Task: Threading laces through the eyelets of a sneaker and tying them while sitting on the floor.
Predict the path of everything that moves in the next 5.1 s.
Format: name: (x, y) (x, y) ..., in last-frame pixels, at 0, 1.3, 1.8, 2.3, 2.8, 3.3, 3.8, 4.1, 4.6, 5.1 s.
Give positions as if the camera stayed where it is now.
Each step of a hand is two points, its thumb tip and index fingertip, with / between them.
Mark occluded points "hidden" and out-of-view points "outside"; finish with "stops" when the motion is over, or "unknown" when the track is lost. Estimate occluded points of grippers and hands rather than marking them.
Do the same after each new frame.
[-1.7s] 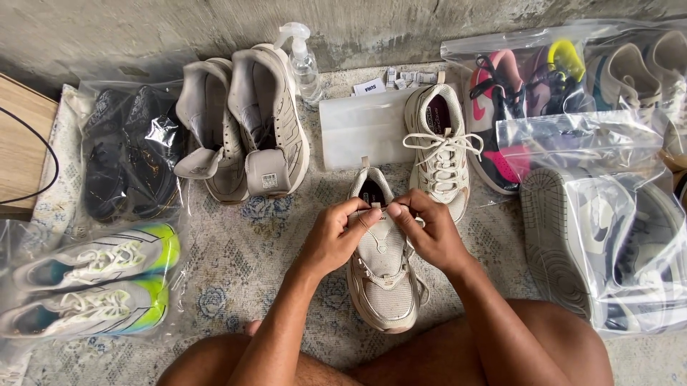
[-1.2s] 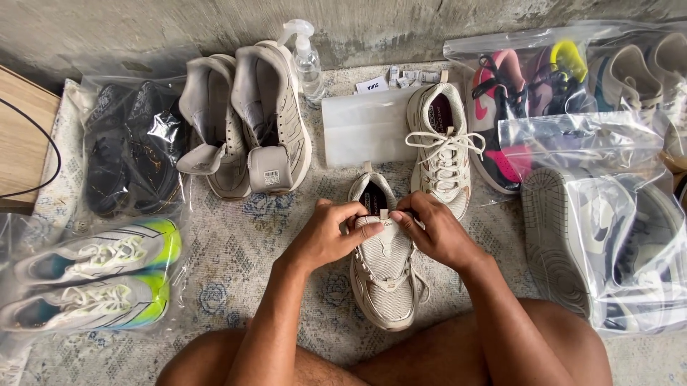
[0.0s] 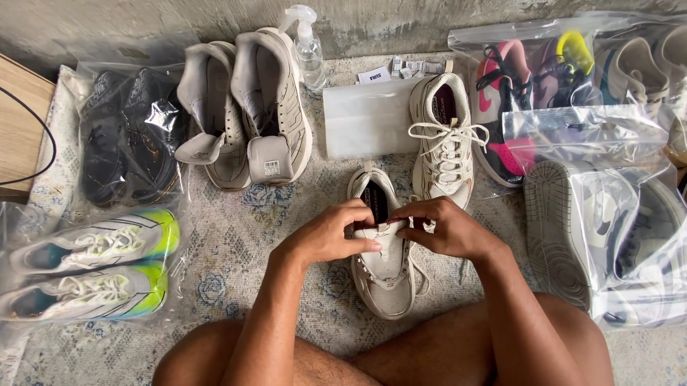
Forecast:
unlaced cream chunky sneaker: (380, 244) (379, 247) (378, 249) (380, 248) (374, 235) (377, 227) (396, 204) (397, 203) (413, 171) (345, 137)
left hand: (378, 249)/(372, 232) (390, 238)/(369, 248) (382, 264)/(373, 233) (381, 235)/(368, 243) (354, 187)/(359, 203) (345, 184)/(349, 175) (383, 202)/(362, 210) (383, 209)/(371, 195) (413, 244)/(409, 190) (345, 219)/(378, 161)
right hand: (401, 233)/(389, 220) (394, 247)/(384, 229) (385, 245)/(386, 240) (388, 227)/(393, 239) (391, 192)/(400, 182) (387, 213)/(383, 198) (373, 220)/(400, 183) (376, 220)/(402, 181) (433, 216)/(443, 144) (419, 196)/(475, 142)

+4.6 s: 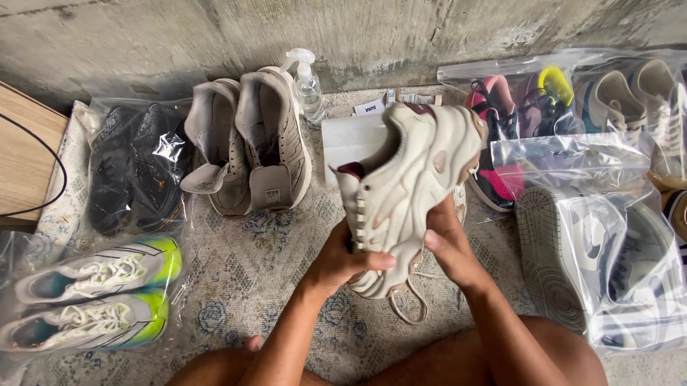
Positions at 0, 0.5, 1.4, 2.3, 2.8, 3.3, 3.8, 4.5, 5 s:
unlaced cream chunky sneaker: (401, 196) (338, 167) (342, 178) (312, 154) (322, 170) (390, 191) (400, 211) (374, 263) (341, 201)
laced cream chunky sneaker: (458, 200) (434, 172) (441, 166) (424, 140) (406, 145) (368, 124) (384, 138) stops
left hand: (403, 265)/(399, 214) (338, 243)/(368, 188) (360, 226)/(360, 210) (306, 238)/(345, 183) (316, 237)/(352, 194) (347, 262)/(375, 220) (403, 269)/(379, 213) (321, 200)/(345, 198) (284, 207)/(260, 180)
right hand: (422, 238)/(429, 171) (411, 219)/(461, 167) (417, 207)/(468, 178) (439, 191)/(446, 147) (428, 171)/(417, 126) (447, 139)/(434, 126) (405, 252)/(433, 196) (418, 255)/(399, 250) (406, 250)/(421, 196)

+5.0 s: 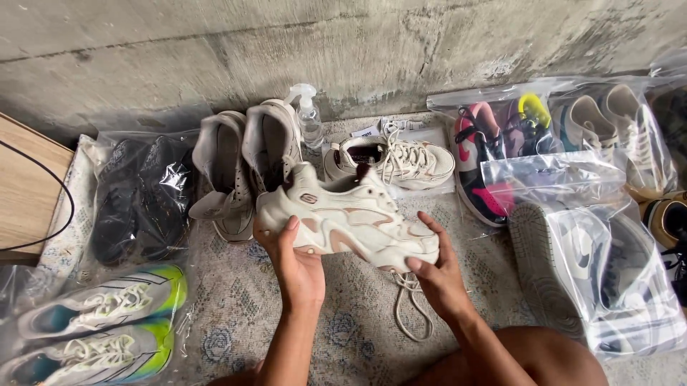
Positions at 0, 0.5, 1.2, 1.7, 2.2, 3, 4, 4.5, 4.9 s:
unlaced cream chunky sneaker: (347, 222) (403, 235) (428, 231) (416, 251) (403, 271) (382, 290) (379, 286) stops
left hand: (296, 228)/(271, 204) (358, 241)/(358, 231) (407, 286)/(387, 227) (380, 282)/(385, 274) (388, 266)/(373, 286) (363, 276)/(351, 286) (382, 280)/(397, 257) (373, 291)/(381, 260) (363, 285)/(360, 243)
right hand: (410, 266)/(419, 216) (493, 225)/(481, 202) (479, 225)/(458, 205) (448, 229)/(441, 222) (430, 221)/(424, 219) (402, 283)/(409, 287) (398, 280)/(394, 282) (401, 287)/(398, 280) (398, 287)/(394, 244)

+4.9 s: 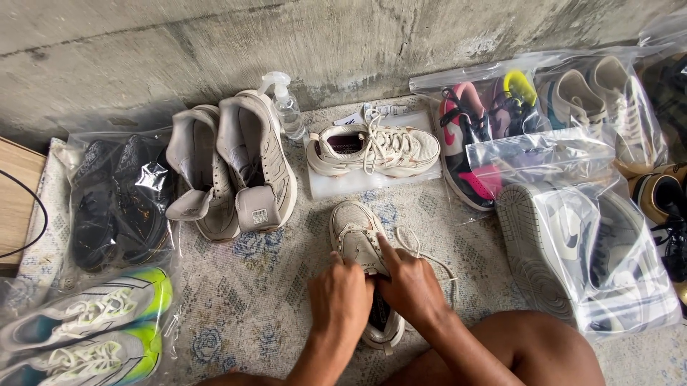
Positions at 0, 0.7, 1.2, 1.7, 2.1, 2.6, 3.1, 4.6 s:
unlaced cream chunky sneaker: (366, 272) (366, 271) (365, 271) (365, 271) (366, 271) (366, 272) (366, 271) (383, 209)
left hand: (352, 274)/(346, 231) (361, 281)/(354, 285) (353, 287)/(352, 291) (349, 293)/(349, 281) (359, 282)/(355, 281) (362, 283)/(347, 268) (354, 283)/(356, 291) (344, 233)/(317, 187)
right hand: (388, 274)/(382, 230) (384, 273)/(379, 250) (382, 268)/(374, 245) (395, 277)/(383, 247) (384, 272)/(382, 250) (387, 270)/(382, 246) (385, 264)/(382, 246) (463, 203)/(445, 194)

